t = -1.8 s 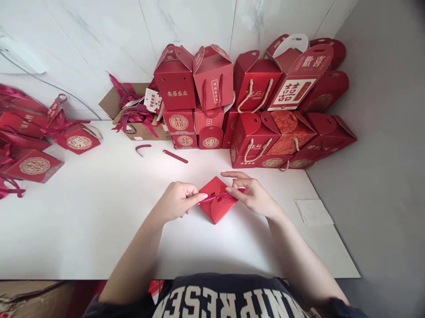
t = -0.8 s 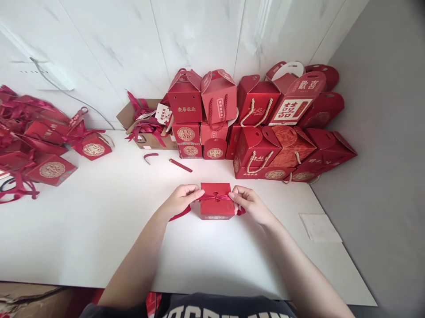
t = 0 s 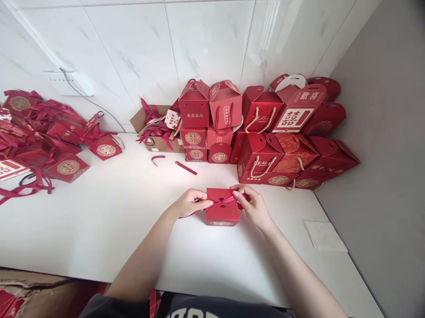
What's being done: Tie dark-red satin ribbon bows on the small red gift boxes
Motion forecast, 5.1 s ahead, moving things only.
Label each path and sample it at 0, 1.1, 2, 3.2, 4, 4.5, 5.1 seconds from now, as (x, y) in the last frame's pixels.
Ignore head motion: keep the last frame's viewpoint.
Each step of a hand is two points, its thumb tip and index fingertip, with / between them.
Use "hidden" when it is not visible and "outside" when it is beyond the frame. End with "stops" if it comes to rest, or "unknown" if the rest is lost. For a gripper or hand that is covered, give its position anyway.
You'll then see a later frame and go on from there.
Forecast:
left hand: (213, 203)/(201, 209) (208, 203)/(198, 212) (212, 210)/(218, 213) (199, 204)/(196, 205) (205, 203)/(202, 209) (209, 212)/(210, 217) (223, 210)/(221, 211)

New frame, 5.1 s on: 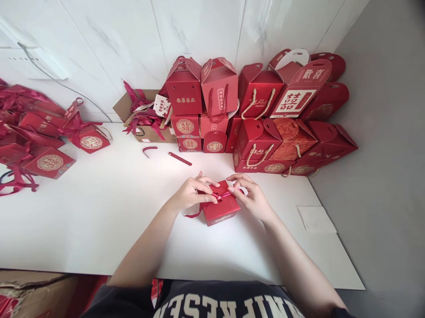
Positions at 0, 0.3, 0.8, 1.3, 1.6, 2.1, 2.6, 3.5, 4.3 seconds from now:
dark-red satin ribbon: (218, 197) (218, 196) (219, 200) (211, 199) (210, 199) (212, 197) (214, 196) (211, 200) (216, 196)
left hand: (217, 201)/(216, 203) (217, 196)/(216, 199) (217, 203)/(216, 196) (218, 203)/(218, 197) (218, 201)/(218, 198) (218, 199)/(214, 197) (216, 196)/(207, 196) (219, 197)/(208, 193) (213, 197)/(216, 199)
right hand: (231, 188)/(236, 196) (230, 189)/(235, 197) (232, 202)/(230, 206) (218, 197)/(209, 197) (219, 199)/(208, 200) (219, 192)/(218, 191) (218, 199)/(216, 195) (225, 199)/(215, 203) (221, 195)/(221, 195)

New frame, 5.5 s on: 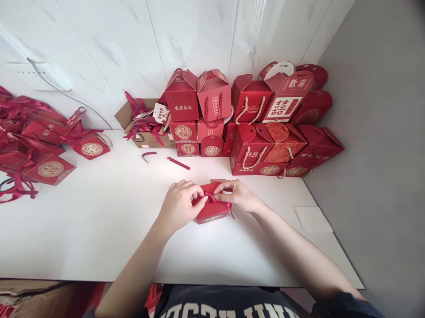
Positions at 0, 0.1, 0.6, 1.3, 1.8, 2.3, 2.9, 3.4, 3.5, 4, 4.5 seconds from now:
left hand: (204, 194)/(200, 200) (200, 192)/(200, 200) (201, 197)/(197, 205) (200, 204)/(204, 195) (196, 204)/(206, 197) (196, 198)/(205, 200) (211, 205)/(201, 201) (210, 204)/(195, 203) (209, 205)/(197, 204) (204, 188)/(194, 201) (208, 197)/(195, 200)
right hand: (214, 198)/(213, 198) (214, 198)/(214, 199) (218, 194)/(220, 199) (226, 191)/(223, 192) (223, 195)/(216, 190) (217, 196)/(220, 201) (218, 193)/(223, 203) (224, 185)/(221, 190) (230, 182)/(227, 185) (225, 201)/(235, 210) (231, 208)/(237, 218)

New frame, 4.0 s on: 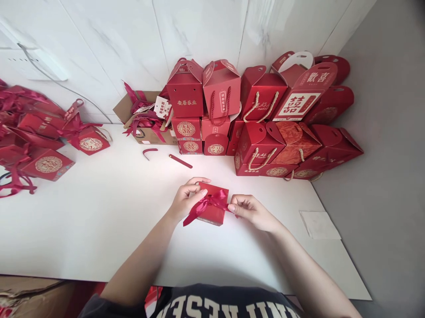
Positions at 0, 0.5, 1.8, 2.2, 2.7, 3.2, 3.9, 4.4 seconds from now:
dark-red satin ribbon: (211, 200) (213, 202) (210, 203) (203, 200) (202, 202) (211, 202) stops
left hand: (207, 190)/(196, 204) (211, 200)/(197, 202) (212, 211)/(207, 201) (211, 210)/(199, 202) (203, 193)/(192, 202) (204, 193)/(199, 206) (202, 188)/(192, 201) (206, 203)/(195, 200)
right hand: (229, 205)/(239, 215) (235, 212)/(241, 223) (223, 196)/(225, 203) (208, 204)/(208, 203) (210, 203)/(210, 203) (231, 195)/(232, 196) (233, 205)/(238, 215) (241, 198)/(236, 197)

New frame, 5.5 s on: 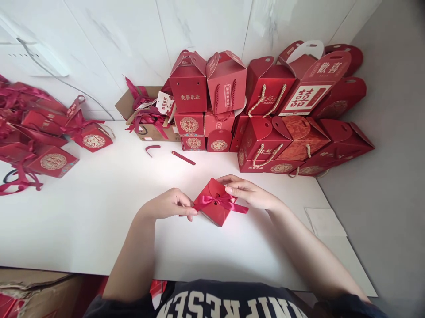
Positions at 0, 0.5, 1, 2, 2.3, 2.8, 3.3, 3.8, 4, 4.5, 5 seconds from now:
dark-red satin ribbon: (216, 201) (215, 202) (200, 210) (219, 205) (218, 206) (216, 207) (216, 203) stops
left hand: (196, 214)/(190, 223) (204, 205)/(202, 202) (205, 192)/(203, 200) (216, 203)/(193, 203) (216, 211)/(194, 205) (209, 212)/(195, 209) (209, 217)/(194, 207) (205, 217)/(191, 203) (205, 218)/(191, 204) (201, 204)/(192, 209) (204, 193)/(189, 203)
right hand: (226, 189)/(227, 203) (227, 185)/(225, 190) (202, 221)/(195, 217) (242, 213)/(241, 205) (250, 215)/(244, 214) (224, 204)/(230, 208) (228, 196)/(236, 205) (231, 196)/(237, 205) (232, 196)/(236, 206) (247, 187)/(241, 195) (239, 211)/(244, 224)

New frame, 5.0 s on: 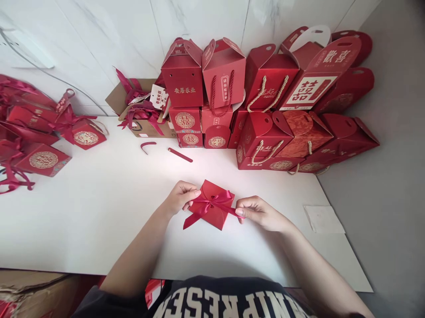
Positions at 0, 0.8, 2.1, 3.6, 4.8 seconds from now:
small red gift box: (213, 204) (212, 207) (212, 209) (210, 212) (211, 213)
dark-red satin ribbon: (212, 202) (211, 206) (214, 208) (210, 209) (210, 212)
left hand: (201, 192)/(186, 203) (201, 196)/(187, 203) (197, 224)/(197, 234) (200, 199)/(186, 208) (197, 205)/(180, 212)
right hand: (236, 211)/(242, 224) (242, 229)/(245, 229) (224, 198)/(232, 205) (221, 203)/(221, 198) (229, 208)/(229, 214)

